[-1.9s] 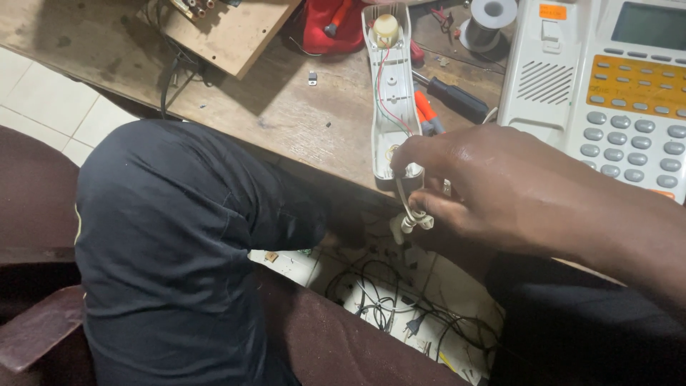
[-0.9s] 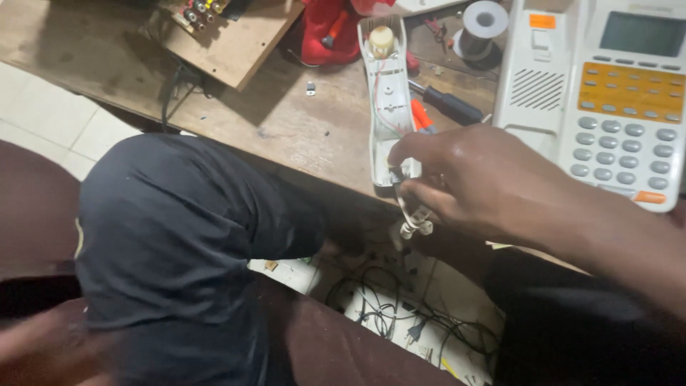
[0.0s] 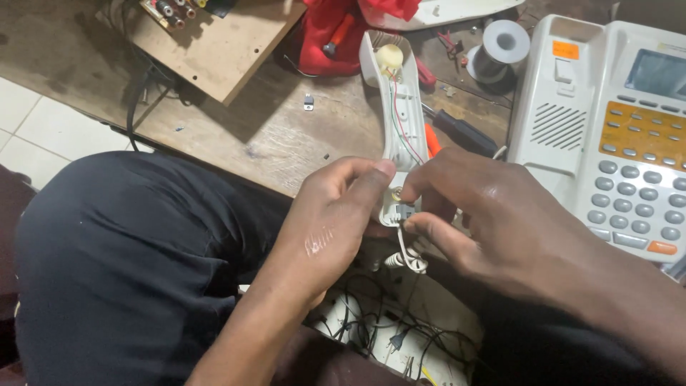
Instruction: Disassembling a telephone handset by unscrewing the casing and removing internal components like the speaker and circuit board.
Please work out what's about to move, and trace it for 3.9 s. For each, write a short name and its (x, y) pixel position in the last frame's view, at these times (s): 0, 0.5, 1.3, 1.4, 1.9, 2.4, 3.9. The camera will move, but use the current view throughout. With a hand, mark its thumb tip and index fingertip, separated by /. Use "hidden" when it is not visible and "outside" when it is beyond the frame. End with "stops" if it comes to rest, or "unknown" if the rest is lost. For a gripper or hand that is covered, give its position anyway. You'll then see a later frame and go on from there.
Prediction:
white telephone handset shell: (400, 127) (401, 129) (406, 136) (405, 136) (415, 136) (421, 135) (427, 136)
left hand: (386, 162)/(398, 188) (378, 165)/(401, 190) (379, 167)/(406, 185) (381, 168)/(405, 188) (393, 182)/(398, 168) (392, 194)/(393, 159) (395, 181)/(395, 157)
right hand: (409, 226)/(405, 204) (398, 231)/(400, 208) (400, 218)/(397, 211) (395, 213)/(398, 215) (401, 209)/(399, 219) (401, 210)/(409, 225) (399, 222)/(412, 227)

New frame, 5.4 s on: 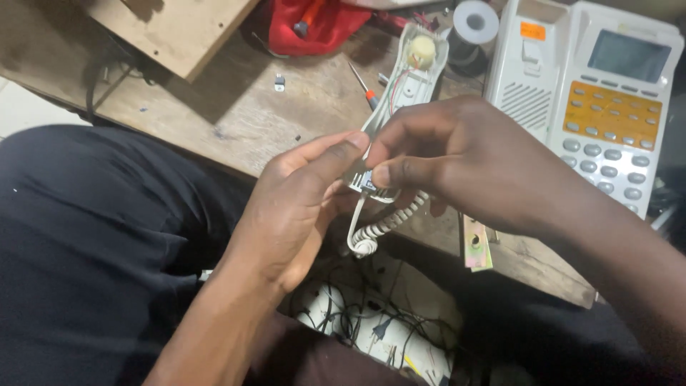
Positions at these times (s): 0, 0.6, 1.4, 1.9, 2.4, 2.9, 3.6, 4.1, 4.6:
white coiled handset cord: (370, 236) (356, 226) (372, 233) (373, 231) (369, 227) (378, 226) (386, 225) (380, 223) (379, 224)
small grey cord jack: (369, 182) (369, 151) (387, 175) (389, 173) (387, 172) (391, 176) (400, 180) (395, 176) (389, 184)
left hand: (359, 143)/(371, 140) (350, 118)/(371, 92) (373, 165)/(383, 116) (368, 160)/(380, 123) (365, 158)/(375, 128) (364, 168)/(381, 134) (371, 173)/(375, 135) (372, 176)/(374, 135) (372, 177)/(373, 141)
right hand: (374, 179)/(370, 180) (392, 183)/(374, 141) (392, 176)/(385, 173) (401, 172)/(394, 168) (403, 166)/(387, 162) (404, 175)/(381, 168) (413, 178)/(384, 174) (404, 180)/(385, 170) (391, 194)/(382, 179)

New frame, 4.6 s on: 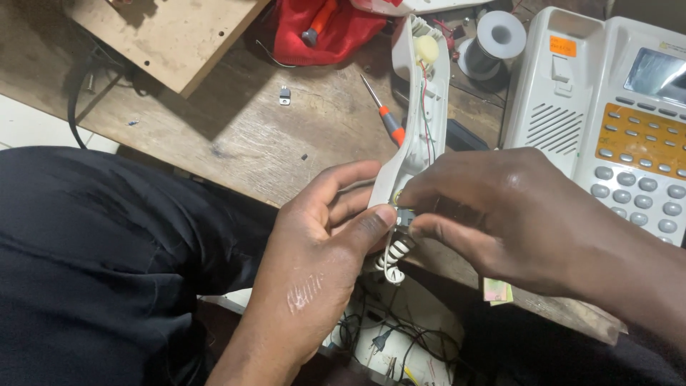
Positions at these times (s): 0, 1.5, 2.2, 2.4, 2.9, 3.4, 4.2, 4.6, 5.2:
white telephone handset shell: (420, 118) (414, 124) (407, 127) (408, 126) (410, 121) (410, 124) (411, 121) (418, 128) (415, 132)
white coiled handset cord: (393, 264) (385, 265) (383, 265) (387, 268) (376, 269) (378, 272) (383, 270) (392, 269) (393, 277)
small grey cord jack: (405, 219) (394, 217) (408, 205) (407, 209) (393, 216) (393, 217) (393, 213) (401, 220) (402, 227)
left hand: (387, 212)/(386, 166) (374, 202)/(387, 169) (371, 199)/(375, 172) (372, 202)/(374, 173) (377, 202)/(377, 177) (374, 198)/(376, 177) (374, 195)/(377, 178) (381, 205)/(385, 182) (401, 210)/(400, 180)
right hand: (408, 230)/(397, 211) (402, 228)/(396, 208) (420, 210)/(410, 196) (420, 214)/(413, 201) (397, 229)/(385, 215) (392, 231)/(394, 209) (416, 281)/(401, 217) (416, 227)/(407, 216) (426, 199)/(436, 195)

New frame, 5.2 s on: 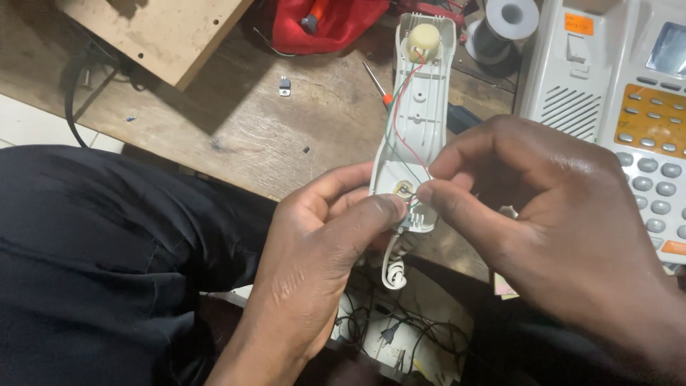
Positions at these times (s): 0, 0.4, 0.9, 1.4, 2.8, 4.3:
white telephone handset shell: (415, 120) (422, 132) (425, 131) (416, 132) (412, 111) (416, 107)
small grey cord jack: (403, 220) (397, 221) hidden hidden (405, 210) (401, 201)
left hand: (401, 202)/(400, 171) (397, 201)/(418, 188) (397, 212)/(416, 220) (398, 213)/(416, 224) (377, 193)/(407, 199) (379, 190)/(392, 171)
right hand: (428, 190)/(438, 186) (417, 180)/(418, 197) (420, 167)/(420, 197) (416, 177)/(415, 202) (411, 224)/(417, 210) (401, 232)/(422, 234)

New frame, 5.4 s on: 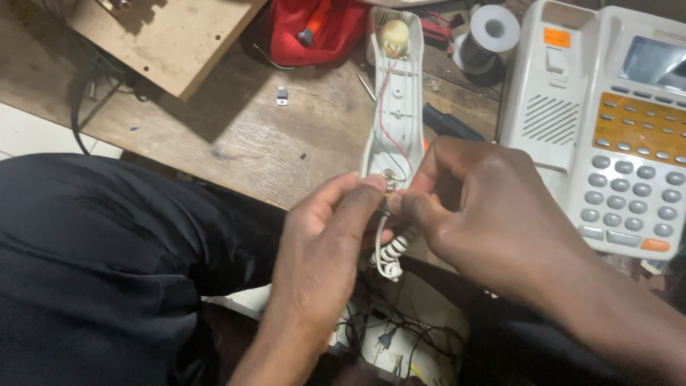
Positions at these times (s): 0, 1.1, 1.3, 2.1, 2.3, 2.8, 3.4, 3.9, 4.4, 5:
white telephone handset shell: (394, 109) (389, 119) (390, 122) (388, 117) (385, 120) (381, 122) (387, 123) (408, 126) (405, 117) (413, 112)
white coiled handset cord: (389, 259) (388, 260) (385, 263) (379, 265) (383, 269) (378, 262) (364, 275) (372, 276) (359, 290) (388, 186)
small grey cord jack: (386, 202) hidden hidden (393, 204) (389, 205) (386, 186) (403, 187) (400, 178) (396, 167) (404, 162)
left hand: (377, 186)/(399, 184) (378, 197)/(390, 190) (376, 198)/(387, 194) (386, 185)/(395, 186) (384, 184)/(382, 181) (376, 163)/(357, 144) (362, 147)/(361, 134) (381, 182)/(423, 155) (375, 200)/(368, 135) (364, 186)/(360, 131)
right hand: (400, 195)/(425, 213) (412, 176)/(413, 216) (411, 181)/(413, 221) (391, 256)/(396, 286) (410, 254)/(411, 281) (399, 249)/(412, 245) (393, 219)/(408, 167) (404, 201)/(410, 163) (392, 181)/(416, 164) (410, 171)/(425, 156)

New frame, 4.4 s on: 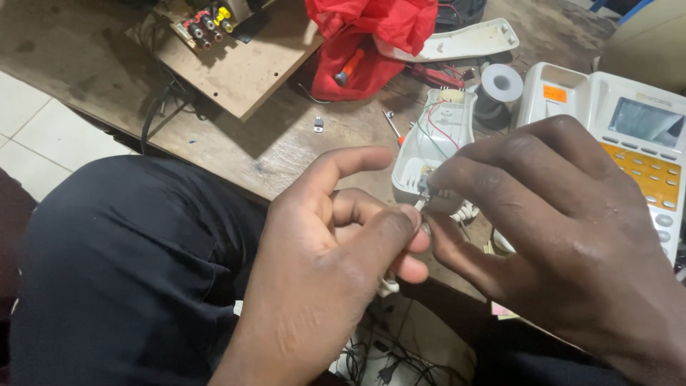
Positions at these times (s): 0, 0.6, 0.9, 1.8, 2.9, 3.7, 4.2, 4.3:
white telephone handset shell: (435, 146) (442, 143) (436, 145) (436, 144) (438, 141) (425, 161) stops
white coiled handset cord: (388, 285) (421, 197) (412, 194) (380, 273) (392, 270) (384, 260) (393, 264) (394, 264)
small grey cord jack: (426, 184) (432, 181) (426, 188) (426, 190) hidden (407, 189) (411, 185) (412, 185)
left hand: (409, 208)/(401, 159) (404, 193)/(400, 154) (398, 184)/(395, 153) (395, 186)/(404, 189) (396, 172)/(398, 186) (379, 171)/(403, 176) (385, 170)/(406, 171) (385, 169)/(403, 164)
right hand: (420, 197)/(442, 183) (436, 189)/(450, 176) (423, 213)/(440, 180) (432, 216)/(440, 177) (441, 200)/(420, 194) (418, 216)/(400, 174) (430, 208)/(405, 171) (435, 211)/(403, 172)

